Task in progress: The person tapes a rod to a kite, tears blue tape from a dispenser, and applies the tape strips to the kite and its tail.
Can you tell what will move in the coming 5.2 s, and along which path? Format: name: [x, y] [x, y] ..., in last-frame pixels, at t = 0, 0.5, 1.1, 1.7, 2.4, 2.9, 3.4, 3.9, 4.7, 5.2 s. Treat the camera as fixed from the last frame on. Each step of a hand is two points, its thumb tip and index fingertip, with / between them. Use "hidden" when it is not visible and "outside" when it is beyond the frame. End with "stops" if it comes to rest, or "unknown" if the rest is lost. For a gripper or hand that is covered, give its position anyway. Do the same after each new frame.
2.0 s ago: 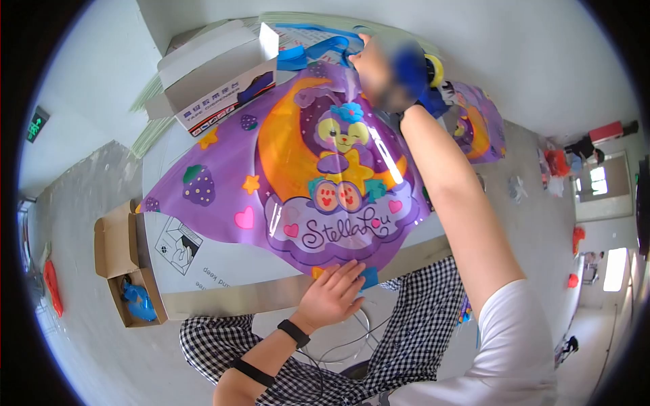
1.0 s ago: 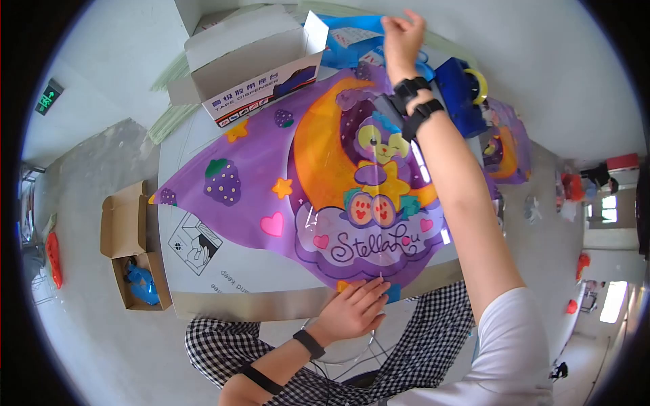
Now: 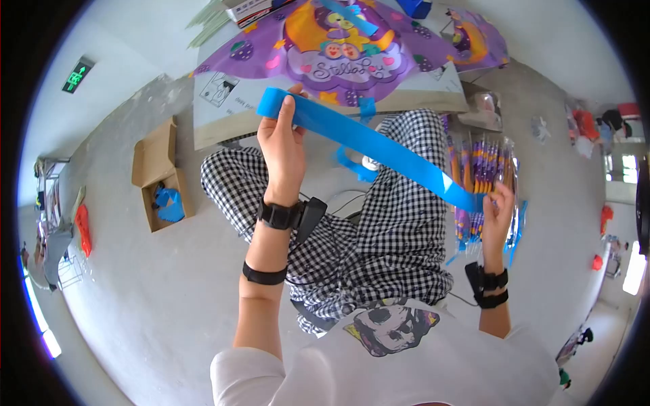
blue ribbon strip: [371, 144] [299, 141] [316, 160] [306, 192] [356, 117] [351, 121] stops
piece of clear tape: hidden [317, 78] [339, 90] [356, 80] [366, 74] [362, 73] [370, 77] stops
left hand: [286, 98]/[297, 92] [334, 191]/[324, 173] [302, 162]/[292, 158] [299, 138]/[291, 130] [358, 126]/[346, 121] [350, 127]/[350, 118] [352, 129]/[350, 115] stops
right hand: [485, 198]/[495, 183] [298, 154]/[319, 90] [331, 146]/[339, 102] [374, 151]/[380, 117] [356, 106]/[367, 80] [353, 107]/[363, 75] [356, 113]/[373, 79] stops

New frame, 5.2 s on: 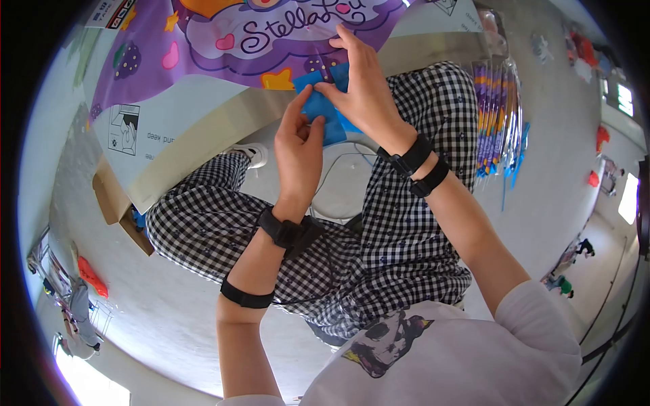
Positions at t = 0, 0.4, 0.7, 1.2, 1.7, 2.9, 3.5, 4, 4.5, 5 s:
blue ribbon strip: [320, 107] [320, 107] [321, 107] [321, 107] [322, 107] [322, 108] [324, 108] [331, 110] [335, 110] [335, 106]
piece of clear tape: [333, 23] [336, 24] [335, 24] [335, 23] [334, 24] [345, 12] hidden hidden hidden hidden

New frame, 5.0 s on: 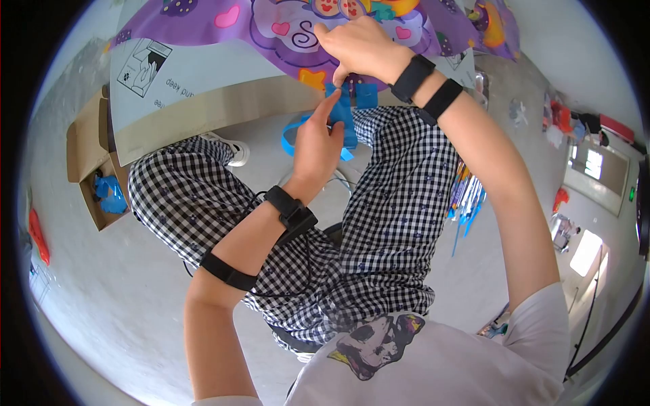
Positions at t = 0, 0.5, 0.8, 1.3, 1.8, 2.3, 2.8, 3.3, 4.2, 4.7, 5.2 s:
purple cartoon kite: [330, 15] [330, 15] [330, 15] [330, 15] outside outside [332, 13] stops
blue ribbon strip: [343, 117] [342, 119] [342, 117] [347, 130] [335, 125] stops
blue ribbon strip: hidden hidden hidden hidden outside outside outside outside outside hidden [353, 304]
blue ribbon strip: hidden hidden hidden hidden hidden hidden hidden hidden outside hidden [300, 195]
left hand: [339, 127]/[338, 93] [339, 128]/[346, 112] [338, 134]/[348, 126] [344, 157]/[355, 154] [240, 75]/[230, 39] [239, 32]/[244, 8] [226, 33]/[231, 17] [228, 32]/[234, 19] [229, 26]/[235, 14] [345, 27]/[365, 16] [282, 227]/[312, 173]
right hand: [340, 73]/[331, 37] [338, 61]/[363, 50] [341, 94]/[371, 85] [358, 116]/[362, 89] [389, 75]/[400, 61] outside outside outside unknown

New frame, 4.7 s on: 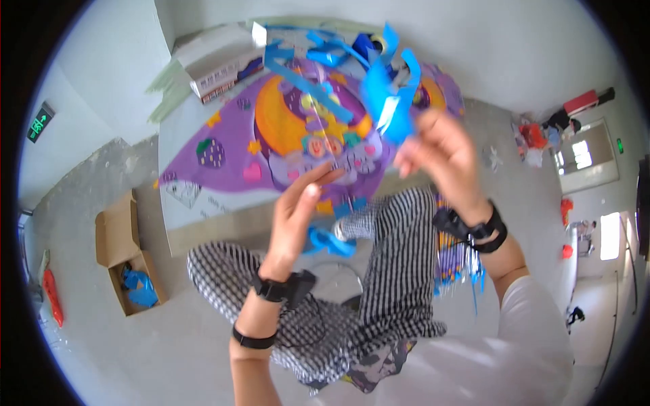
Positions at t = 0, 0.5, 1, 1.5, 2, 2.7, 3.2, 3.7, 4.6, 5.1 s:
blue ribbon strip: [386, 101] [348, 309] [344, 304] [335, 301] [390, 278] [395, 291] [397, 289] [398, 296] [349, 180] [325, 186]
blue ribbon strip: [406, 76] [292, 236] [267, 239] hidden hidden [391, 214] [397, 252] [395, 271] [395, 115] [340, 54]
left hand: [317, 185]/[326, 168] [307, 273]/[317, 252] [280, 266]/[282, 277] [323, 276]/[318, 272] [369, 287]/[359, 271] [345, 272]/[348, 266] [361, 277]/[357, 272] [364, 287]/[354, 263] [302, 232]/[305, 224] [311, 282]/[317, 269]
right hand: [409, 143]/[409, 137] [379, 304]/[380, 302] [389, 285]/[391, 284] [378, 291]/[377, 283] [369, 268]/[365, 264] [416, 241]/[405, 239] [378, 274]/[383, 268] [381, 278]/[386, 276] [394, 41]/[392, 58] [313, 10]/[317, 4]

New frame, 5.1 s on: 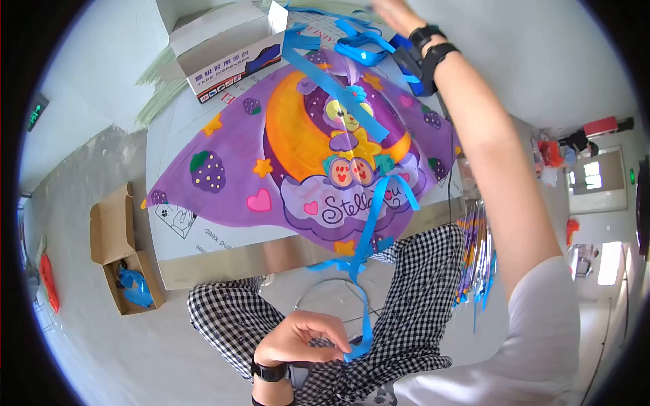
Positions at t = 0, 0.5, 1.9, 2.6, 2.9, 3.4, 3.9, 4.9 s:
purple cartoon kite: [335, 157] [335, 157] [372, 157] [382, 173] [388, 181] [425, 186] [410, 181] [375, 172]
blue ribbon strip: [364, 254] [418, 233] [525, 248] [491, 266] [520, 267] [466, 199] [458, 202] [456, 200]
left hand: [337, 357]/[346, 346] [416, 274]/[414, 262] [439, 190]/[438, 167] [407, 235]/[414, 209] [404, 240]/[411, 214] [445, 213]/[449, 198] [446, 207]/[454, 193] [444, 204]/[457, 196]
right hand: outside [449, 154]/[432, 120] [536, 250]/[536, 247] [575, 271]/[574, 264] [581, 270]/[581, 265] [468, 200]/[464, 199] [461, 204]/[462, 205] [457, 202]/[457, 200]

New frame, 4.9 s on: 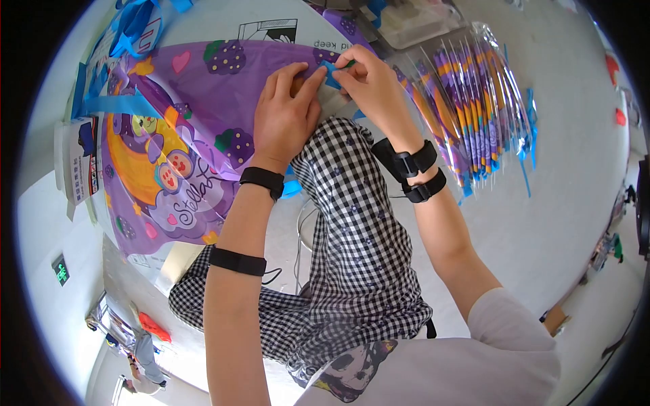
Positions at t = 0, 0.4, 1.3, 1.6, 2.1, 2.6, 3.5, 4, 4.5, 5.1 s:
blue ribbon strip: [332, 74] [326, 73] [326, 72] [326, 73] [328, 74] [330, 75] [339, 74] [397, 124] [425, 125] [331, 83]
left hand: [311, 96]/[324, 70] [309, 94]/[315, 66] [308, 94]/[311, 70] [308, 95]/[311, 70] [309, 97]/[321, 68] unknown
right hand: [338, 76]/[341, 70] [339, 73]/[332, 69] [339, 75]/[333, 69] [338, 76]/[331, 69] [338, 73]/[333, 68] [339, 72]/[331, 69] [334, 74]/[334, 60] [476, 148]/[469, 150] [615, 104]/[620, 103] outside

